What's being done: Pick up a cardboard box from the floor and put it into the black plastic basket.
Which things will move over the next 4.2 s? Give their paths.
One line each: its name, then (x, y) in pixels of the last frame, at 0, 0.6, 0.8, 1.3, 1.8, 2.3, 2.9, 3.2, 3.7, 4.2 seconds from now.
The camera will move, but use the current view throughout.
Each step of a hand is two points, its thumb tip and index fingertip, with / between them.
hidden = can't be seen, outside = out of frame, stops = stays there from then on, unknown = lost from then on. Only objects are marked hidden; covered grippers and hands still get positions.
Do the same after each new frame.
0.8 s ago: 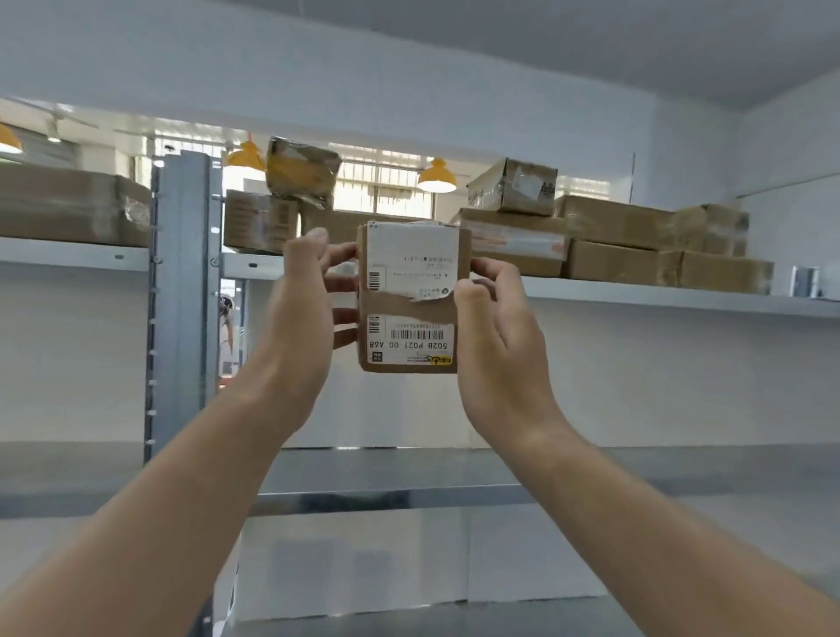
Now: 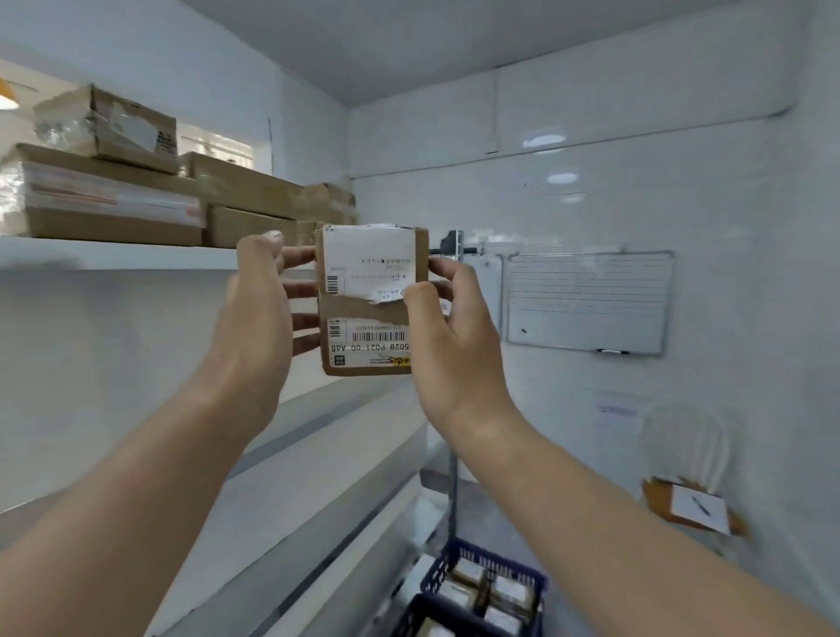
small cardboard box with torn white label: (373, 299) (559, 376) (557, 420) (517, 526) (528, 516) (505, 550) (475, 623) outside outside outside
left hand: (268, 235)/(329, 253) (492, 330)/(522, 340) (498, 377)/(527, 390) (471, 485)/(492, 496) (497, 491)/(513, 498) (480, 528)/(493, 535) (451, 611)/(465, 611) outside outside outside
right hand: (410, 272)/(407, 257) (603, 353)/(591, 346) (595, 392)/(584, 392) (539, 503)/(533, 485) (544, 496)/(537, 491) (514, 529)/(505, 535) (485, 607)/(476, 609) (474, 631)/outside outside outside

